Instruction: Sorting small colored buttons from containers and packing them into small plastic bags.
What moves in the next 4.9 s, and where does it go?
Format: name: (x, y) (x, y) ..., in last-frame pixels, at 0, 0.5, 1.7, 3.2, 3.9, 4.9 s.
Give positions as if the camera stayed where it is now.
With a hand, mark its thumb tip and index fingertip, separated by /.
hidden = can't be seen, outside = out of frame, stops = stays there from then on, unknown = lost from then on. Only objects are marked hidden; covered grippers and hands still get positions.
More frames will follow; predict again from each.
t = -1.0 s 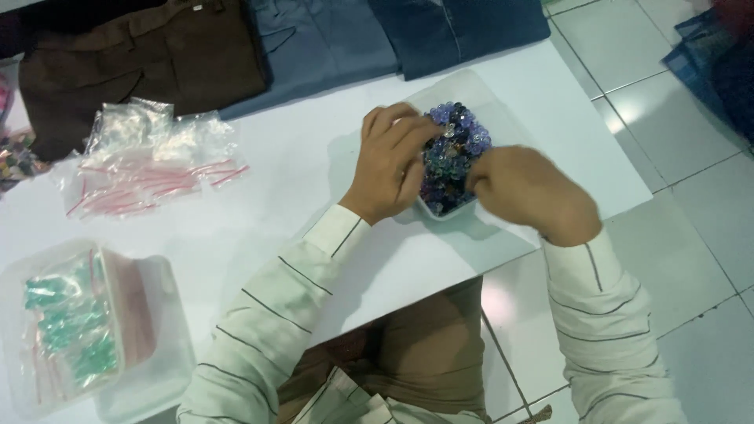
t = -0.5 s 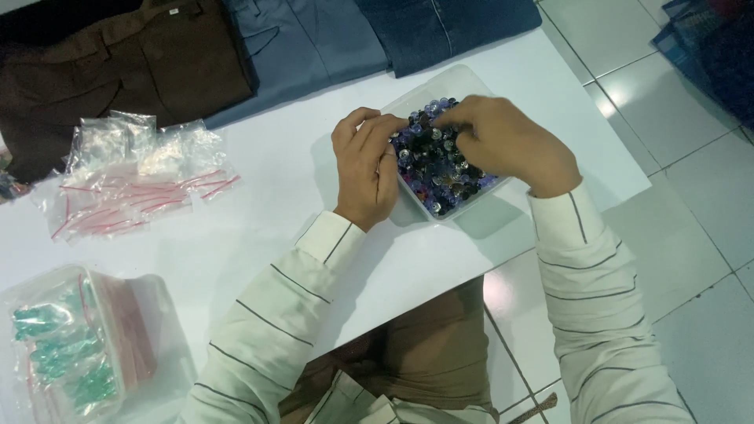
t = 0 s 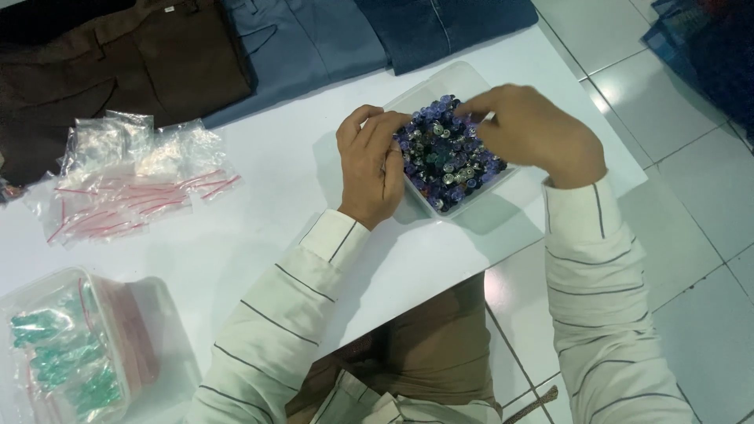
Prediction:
clear plastic container of blue and purple buttons: (451, 144) (444, 141) (449, 140) (447, 144) (448, 146) (484, 150)
left hand: (388, 147)/(412, 121) (387, 146)/(409, 121) (391, 143)/(413, 125) (395, 148)/(416, 135) (400, 148)/(420, 133) (443, 128)/(435, 140)
right hand: (485, 126)/(470, 111) (472, 147)/(447, 146) (454, 146)/(441, 136) (442, 133)/(437, 120) (443, 138)/(431, 134) (553, 95)/(527, 66)

